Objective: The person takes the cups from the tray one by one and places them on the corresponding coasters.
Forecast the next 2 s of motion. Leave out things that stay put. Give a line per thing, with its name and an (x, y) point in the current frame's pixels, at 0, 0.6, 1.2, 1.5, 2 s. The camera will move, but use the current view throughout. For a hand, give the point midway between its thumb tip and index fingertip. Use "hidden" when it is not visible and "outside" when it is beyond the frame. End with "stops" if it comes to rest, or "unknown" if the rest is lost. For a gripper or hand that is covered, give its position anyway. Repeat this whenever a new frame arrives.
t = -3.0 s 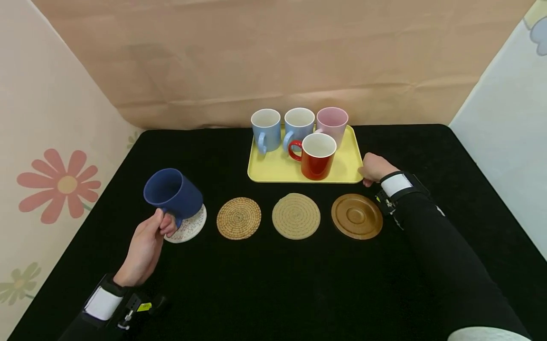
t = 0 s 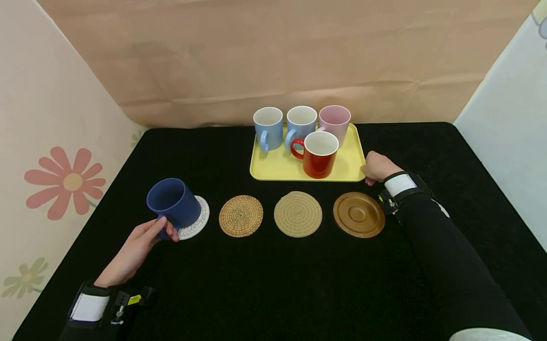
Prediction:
left hand: (168, 229) (164, 227) (149, 194) (212, 164) unknown

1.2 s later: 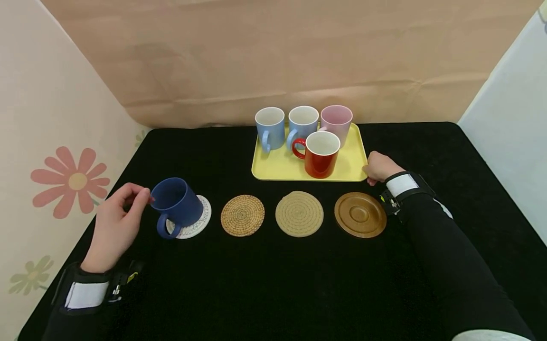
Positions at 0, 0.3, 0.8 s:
left hand: (151, 194) (214, 164) unknown

